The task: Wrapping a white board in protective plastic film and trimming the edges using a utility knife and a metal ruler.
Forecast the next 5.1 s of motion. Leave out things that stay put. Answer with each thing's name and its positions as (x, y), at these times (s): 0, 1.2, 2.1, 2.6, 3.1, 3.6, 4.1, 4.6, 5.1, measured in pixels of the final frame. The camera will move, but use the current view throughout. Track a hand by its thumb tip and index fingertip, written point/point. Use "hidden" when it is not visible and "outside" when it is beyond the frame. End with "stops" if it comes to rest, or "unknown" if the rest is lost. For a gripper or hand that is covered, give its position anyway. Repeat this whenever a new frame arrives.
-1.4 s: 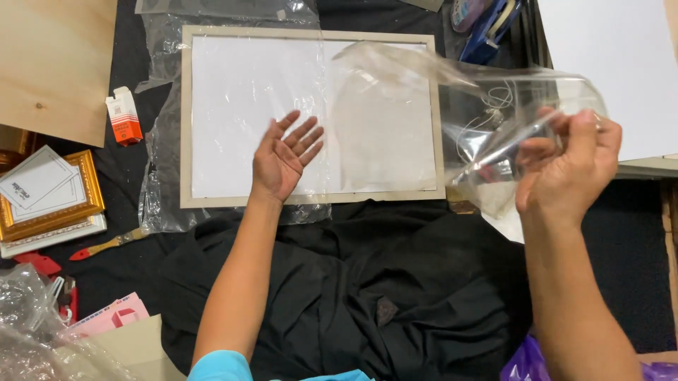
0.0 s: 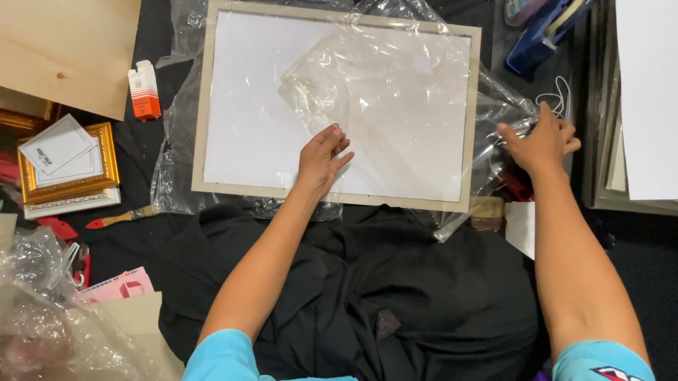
clear plastic film sheet: (408, 122) (417, 132) (414, 124) (410, 114) (404, 126) (410, 125) (436, 123) (417, 122) (422, 117)
red utility knife with black knob: (85, 270) (85, 270) (85, 270) (85, 270) (85, 270) (88, 276) (147, 212) (493, 135) (515, 130)
left hand: (338, 133)/(337, 126) (351, 125)/(337, 110) (349, 153)/(325, 121) (342, 189)/(324, 166) (208, 167)/(196, 153) (89, 285)/(78, 292) (154, 219)/(147, 218) (380, 171)/(363, 151) (346, 142)/(335, 138)
right hand: (502, 130)/(543, 107) (495, 215)/(496, 210) (511, 214)/(519, 198) (353, 212)/(357, 178) (328, 225)/(325, 188) (333, 222)/(329, 190) (327, 222)/(320, 190) (470, 145)/(481, 139) (507, 139)/(520, 134)

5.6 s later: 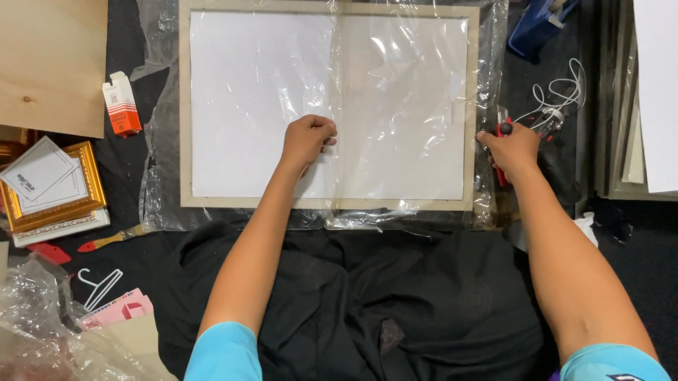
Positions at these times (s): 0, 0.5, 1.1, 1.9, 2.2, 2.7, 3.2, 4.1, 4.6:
red utility knife with black knob: (503, 143) (513, 130) (516, 137) (520, 132) (524, 132) (525, 131) (587, 121) (575, 185) (524, 168)
red utility knife: (519, 180) (519, 180) (519, 180) (519, 180) (519, 180) (519, 180) (519, 180) (519, 180) (556, 225)
black cordless drill: (551, 143) (551, 143) (551, 143) (551, 143) (551, 143) (551, 143) (551, 143) (551, 143) (562, 172)
left hand: (334, 128)/(331, 126) (328, 114)/(328, 113) (336, 100)/(331, 94) (339, 93)/(333, 86) (342, 102)/(330, 86) (343, 105)/(330, 87) (341, 99)/(322, 86) (336, 102)/(322, 88) (341, 102)/(333, 92)
right hand: (484, 135)/(496, 139) (495, 124)/(510, 119) (497, 136)/(500, 129) (501, 128)/(507, 119) (505, 124)/(512, 119) (507, 129)/(518, 121) (566, 121)/(588, 118) (538, 195)/(587, 166) (516, 180)/(534, 167)

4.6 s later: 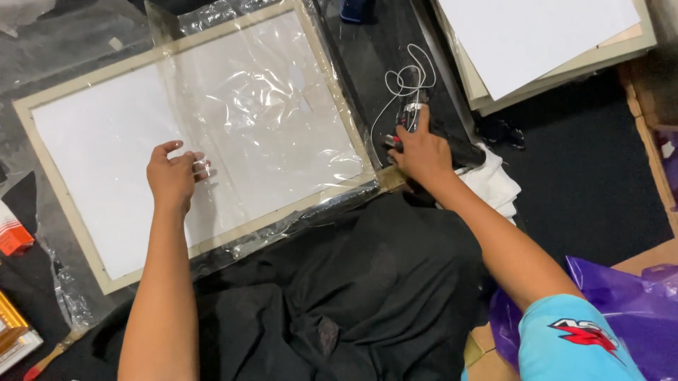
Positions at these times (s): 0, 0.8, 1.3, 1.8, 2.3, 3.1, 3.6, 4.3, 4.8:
clear plastic film sheet: (267, 122) (258, 123) (262, 122) (260, 126) (272, 121) (277, 116) (281, 114) stops
red utility knife with black knob: (394, 142) (477, 199) (492, 215) (383, 157) (392, 146) (397, 145) (401, 145) (403, 143) (401, 138)
red utility knife: (464, 189) (535, 232) (570, 243) stops
black cordless drill: (426, 132) (491, 181) (527, 205) (532, 191) stops
white string: (407, 83) (407, 163) (423, 163) (376, 186) stops
white tissue: (492, 185) (539, 195) (571, 205) stops
left hand: (191, 156)/(182, 149) (189, 169)/(179, 159) (187, 168)/(181, 160) (203, 169)/(185, 163) (200, 179)/(178, 165) (228, 176)/(205, 152) (222, 174)/(194, 151) (225, 177)/(207, 152) (219, 140)/(202, 117)
right hand: (393, 156)/(403, 137) (466, 208)/(477, 190) (489, 223)/(490, 205) (359, 148)/(369, 144) (371, 137)/(375, 135) (375, 137)/(383, 130) (380, 136)/(389, 133) (382, 132)/(391, 130) (380, 130)/(392, 133)

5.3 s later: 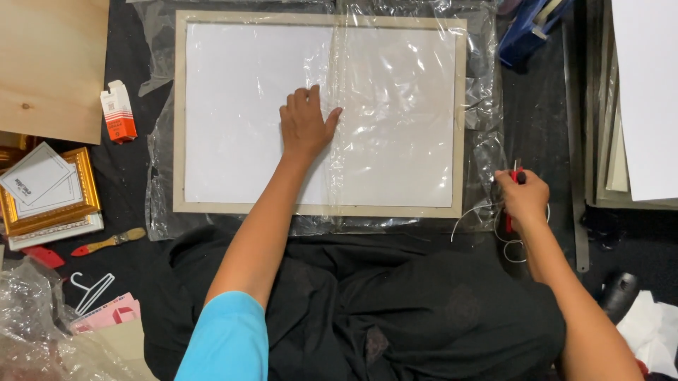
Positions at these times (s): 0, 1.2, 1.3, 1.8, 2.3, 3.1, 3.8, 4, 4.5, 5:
clear plastic film sheet: (415, 119) (424, 133) (423, 134) (390, 181) (461, 167) (455, 137) (467, 149) (463, 150) (459, 146) (454, 140)
red utility knife with black knob: (514, 190) (558, 270) (565, 263) (580, 114) (671, 192) (574, 197) (586, 161) (603, 36) (563, 1) outside
blue tape dispenser: (530, 32) (530, 32) (530, 32) (530, 32) (530, 32) (530, 32) (530, 32) (530, 32) outside outside
left hand: (342, 110)/(319, 89) (375, 142)/(371, 107) (378, 140)/(376, 103) (486, 141)/(530, 138) (545, 34)/outside (417, 39)/(386, 69) (393, 141)/(377, 117) (406, 142)/(393, 115) (410, 129)/(395, 101) (454, 160)/(452, 106)
right hand: (499, 171)/(505, 181) (557, 277)/(569, 270) (562, 273)/(576, 265) (588, 138)/(557, 68) (663, 143)/(646, 145) (566, 176)/(565, 178) (582, 165)/(580, 163) (585, 29)/(601, 43) (561, 14)/(570, 17) outside

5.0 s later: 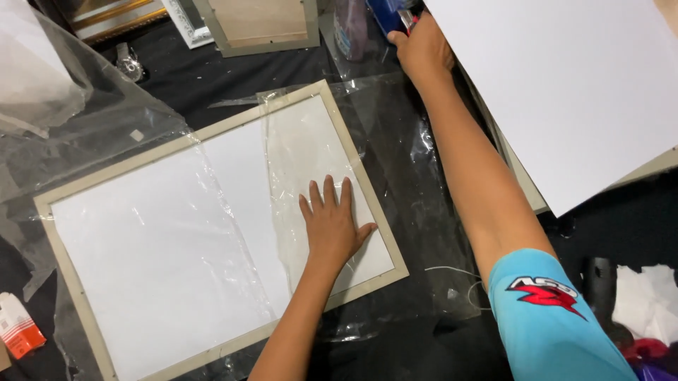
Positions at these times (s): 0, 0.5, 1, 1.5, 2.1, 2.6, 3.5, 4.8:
clear plastic film sheet: (366, 206) (369, 199) (371, 185) (366, 194) (363, 202) (365, 204) (357, 189) (357, 189)
red utility knife with black knob: (411, 21) (359, 62) (506, 275) (541, 308) (491, 278) (485, 296) (522, 246) (491, 299)
white string: (468, 286) (468, 286) (468, 286) (468, 286) (468, 286) (560, 331) (540, 315) (540, 315)
long metal ruler: (511, 174) (511, 174) (511, 174) (511, 174) (511, 174) (511, 174) (490, 157) (452, 187)
left hand: (374, 226)/(345, 180) (374, 223)/(346, 181) (438, 264)/(431, 218) (457, 277)/(463, 233) (467, 308)/(454, 231) (477, 302)/(457, 235) (446, 281)/(448, 239) (457, 289)/(441, 229)
right hand: (395, 35)/(417, 19) (346, 46)/(360, 27) (496, 270)/(503, 249) (527, 307)/(535, 286) (465, 259)/(467, 240) (492, 308)/(492, 297) (519, 250)/(534, 238) (472, 301)/(474, 294)

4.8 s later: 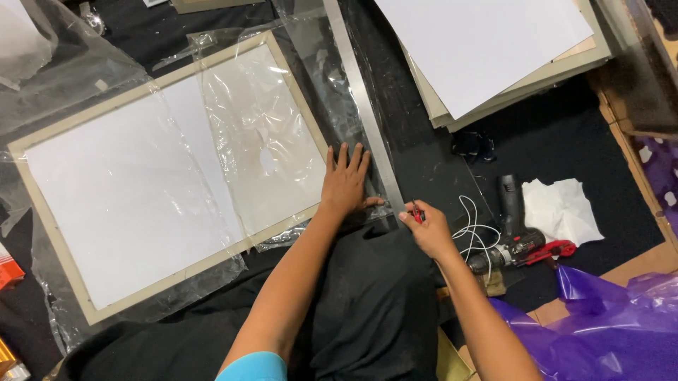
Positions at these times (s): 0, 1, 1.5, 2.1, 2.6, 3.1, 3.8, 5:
red utility knife with black knob: (417, 215) (402, 221) (405, 182) (423, 210) (420, 209) (422, 217) (419, 215) (406, 182)
long metal ruler: (363, 106) (355, 103) (356, 114) (353, 108) (352, 113) (352, 114) (356, 127) (355, 122)
left hand: (383, 204)/(367, 153) (361, 138)/(349, 96) (369, 150)/(351, 99) (364, 147)/(343, 100) (360, 141)/(336, 83) (356, 135)/(339, 76) (356, 128)/(340, 75) (353, 120)/(337, 67)
right hand: (401, 218)/(404, 213) (392, 222)/(395, 199) (390, 182)/(407, 164) (382, 215)/(382, 194) (380, 220)/(385, 194) (383, 220)/(389, 195) (384, 220)/(389, 199) (388, 188)/(406, 172)

